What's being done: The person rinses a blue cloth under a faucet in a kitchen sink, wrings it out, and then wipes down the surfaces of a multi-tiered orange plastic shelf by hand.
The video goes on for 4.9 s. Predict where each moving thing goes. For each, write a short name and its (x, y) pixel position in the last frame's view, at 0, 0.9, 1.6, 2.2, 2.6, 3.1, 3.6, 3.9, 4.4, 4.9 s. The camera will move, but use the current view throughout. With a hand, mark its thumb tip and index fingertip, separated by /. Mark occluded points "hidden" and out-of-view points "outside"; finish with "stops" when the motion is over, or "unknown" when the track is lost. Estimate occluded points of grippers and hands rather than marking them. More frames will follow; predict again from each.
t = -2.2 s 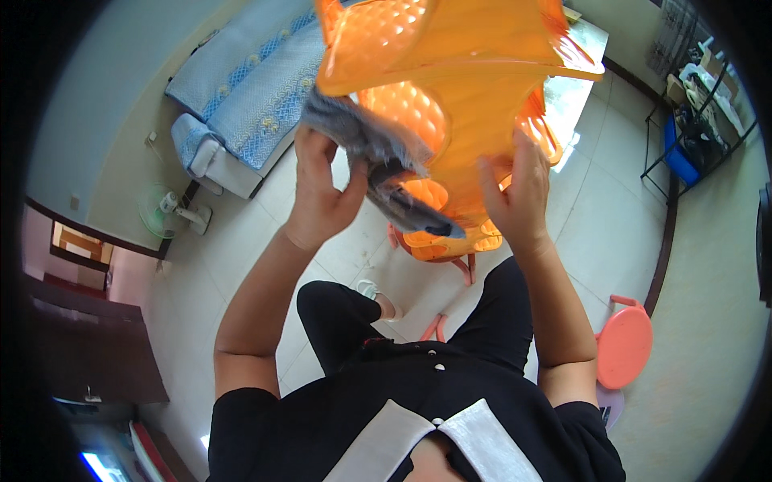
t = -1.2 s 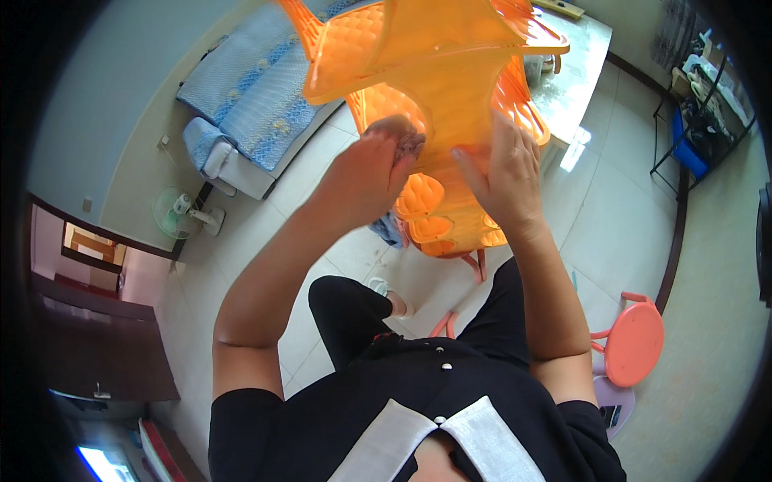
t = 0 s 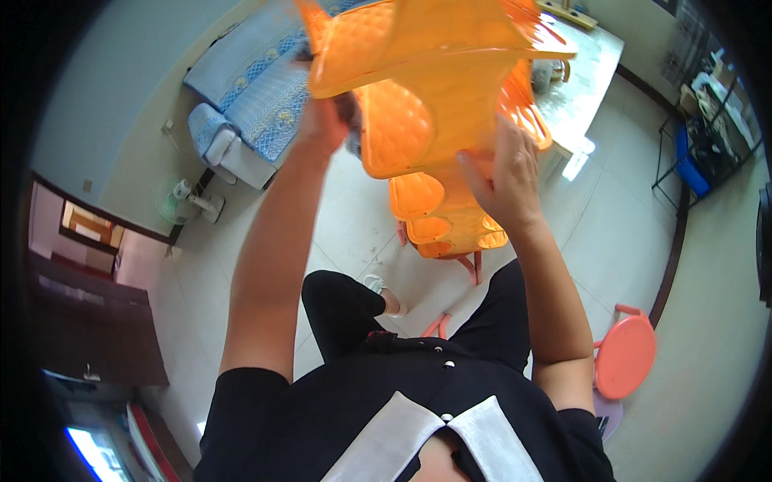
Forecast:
blue-gray cloth: (346, 116) (372, 213) (364, 225) (430, 221) (432, 204) (432, 200) (431, 196) (426, 177) (416, 157) (418, 156)
orange plastic tiered shelf: (444, 127) (454, 157) (461, 153) (488, 115) (455, 131) (453, 132) (465, 151) (462, 156) (442, 151) (439, 154)
left hand: (325, 73)/(343, 67) (343, 209)/(361, 200) (345, 208)/(358, 212) (460, 163)/(462, 150) (463, 159)/(467, 152) (456, 141)/(461, 136) (424, 211)/(428, 192) (453, 219)/(447, 197) (462, 218)/(450, 207) (457, 216)/(447, 208)
right hand: (468, 153)/(497, 112) (504, 141)/(520, 107) (481, 195)/(499, 168) (465, 201)/(493, 174) (459, 203)/(486, 175) (469, 195)/(483, 183) (466, 200)/(467, 193) (506, 142)/(492, 121) (434, 172)/(412, 168) (427, 160)/(406, 157)

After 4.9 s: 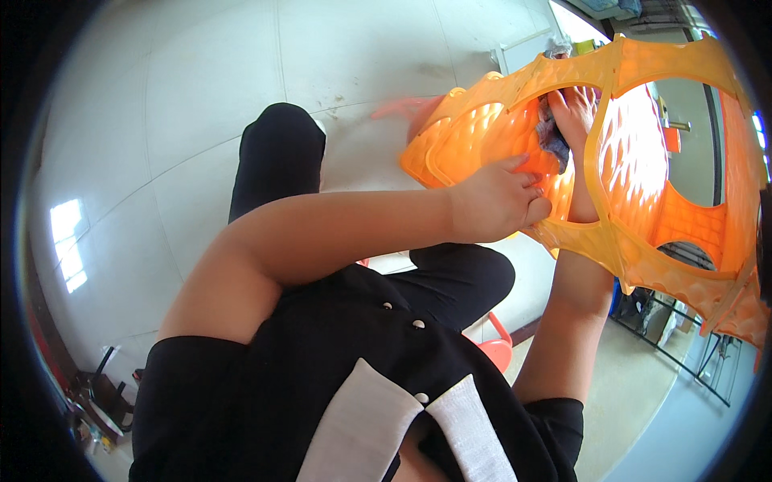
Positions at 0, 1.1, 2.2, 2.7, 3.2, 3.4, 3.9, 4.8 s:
blue-gray cloth: (552, 127) (555, 121) hidden (526, 178) (541, 208) (550, 235) (546, 238) (553, 204)
orange plastic tiered shelf: (579, 163) (588, 155) (564, 185) (569, 154) (566, 152) (574, 159) (576, 166) (574, 156)
left hand: (527, 218)/(529, 204) (526, 217)/(525, 208) (507, 203)/(523, 182) (501, 199)/(498, 181) (499, 194)/(512, 176) (507, 207)/(512, 190) (506, 203)/(515, 187) (505, 200)/(506, 182)
right hand: (552, 138)/(544, 113) (557, 123)/(549, 108) (557, 208)/(557, 208) (562, 153)/(559, 152) (583, 171)/(591, 156) (559, 224)/(552, 206) (570, 213)/(566, 197) (570, 221)/(577, 216)

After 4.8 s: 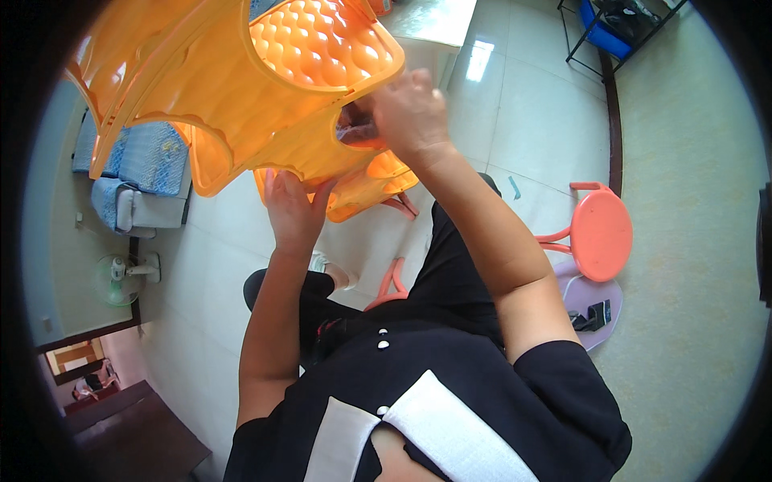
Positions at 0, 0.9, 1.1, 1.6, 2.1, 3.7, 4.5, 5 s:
blue-gray cloth: (357, 123) (394, 115) (385, 141) (402, 133) (418, 152) (397, 177) (354, 186) (280, 104)
orange plastic tiered shelf: (296, 108) (302, 104) (302, 102) (304, 106) (311, 101) (322, 93) (304, 90) (292, 84)
left hand: (330, 178)/(303, 182) (335, 180)/(308, 172) (336, 176)/(309, 168) (333, 179)/(302, 167) (337, 177)/(307, 165) (338, 173)/(308, 160) (277, 144)/(317, 130) (298, 151)/(332, 144)
right hand: (385, 102)/(383, 92) (390, 140)/(386, 129) (350, 144)/(346, 142) (386, 130)/(389, 131) (398, 107)/(394, 91) (420, 116)/(426, 118) (356, 184)/(352, 180) (283, 126)/(273, 112)

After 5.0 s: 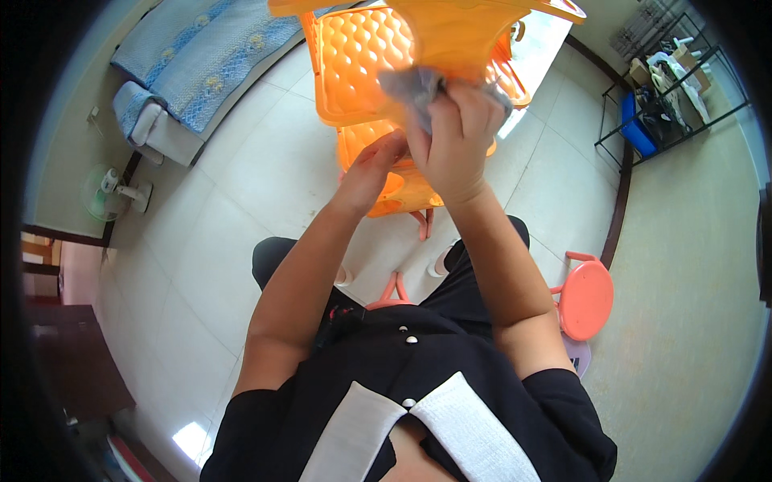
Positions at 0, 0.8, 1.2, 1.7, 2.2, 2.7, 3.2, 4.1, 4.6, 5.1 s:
blue-gray cloth: (428, 92) (450, 144) (420, 121) (461, 204) (421, 198) (406, 209) (416, 195) (423, 201) (426, 217) (416, 215)
orange plastic tiered shelf: (416, 78) (423, 86) (419, 92) (422, 95) (422, 102) (425, 101) (420, 104) (414, 109) (422, 107) (414, 112)
left hand: (397, 136)/(423, 144) (412, 147)/(421, 144) (407, 147)/(417, 146) (408, 137)/(414, 135) (413, 136)/(421, 135) (419, 134)/(424, 137) (416, 131)/(422, 134) (412, 148)/(412, 143) (418, 145)/(419, 141) (409, 147)/(410, 144)
right hand: (415, 110)/(424, 94) (452, 118)/(470, 119) (411, 138)/(427, 132) (476, 158)/(476, 162) (406, 196)/(412, 189) (418, 191)/(425, 186) (421, 179)/(426, 175) (438, 162)/(439, 166) (433, 183)/(434, 182) (433, 178)/(436, 183)

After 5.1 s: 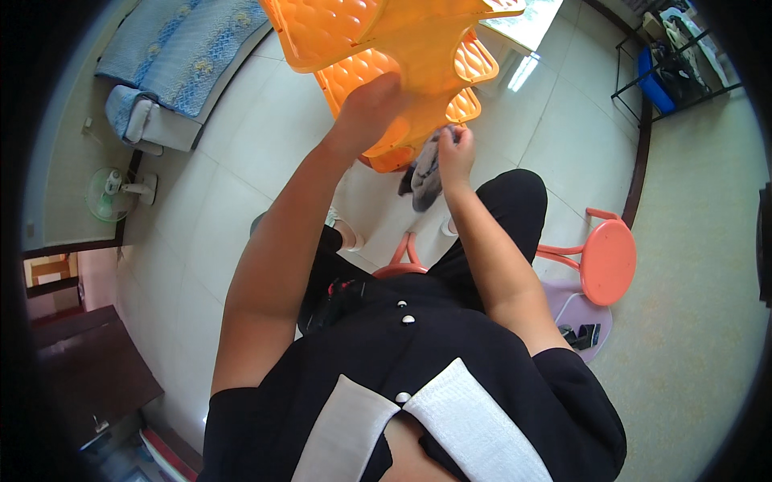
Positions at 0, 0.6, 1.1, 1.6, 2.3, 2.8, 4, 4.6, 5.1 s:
blue-gray cloth: (425, 171) (430, 157) (414, 174) (398, 179) (436, 168) (427, 157) (451, 117) (456, 109) (424, 140)
right hand: (441, 131)/(444, 136) (457, 123)/(459, 130) (435, 132)/(439, 135) (402, 143)/(406, 146) (452, 136)/(446, 128) (441, 113)/(442, 112) (445, 110)/(457, 108) (447, 103)/(459, 99) (425, 125)/(431, 114)

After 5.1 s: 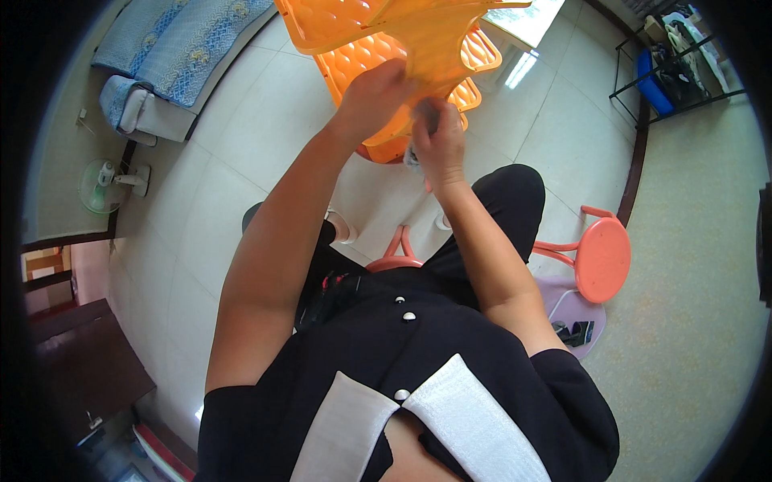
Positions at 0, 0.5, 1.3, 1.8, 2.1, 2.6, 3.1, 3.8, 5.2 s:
blue-gray cloth: (421, 133) (413, 165) (407, 131) (418, 121) (422, 162) (407, 151) (406, 154) (471, 101) (422, 99)
orange plastic tiered shelf: (410, 51) (415, 49) (409, 52) (412, 41) (409, 44) (412, 42) (409, 48) (397, 44) (313, 43)
left hand: (413, 81)/(412, 80) (419, 80)/(415, 83) (422, 79)/(418, 84) (423, 78)/(421, 81) (422, 75)/(424, 77) (424, 68)/(418, 66) (416, 69)/(415, 73) (403, 69)/(404, 83) (409, 79)/(404, 72)
right hand: (422, 117)/(429, 106) (413, 148)/(418, 138) (416, 153)/(401, 129) (434, 126)/(418, 110) (441, 126)/(442, 114) (411, 123)/(425, 121) (407, 125)/(424, 122) (454, 125)/(449, 99) (421, 68)/(411, 55)

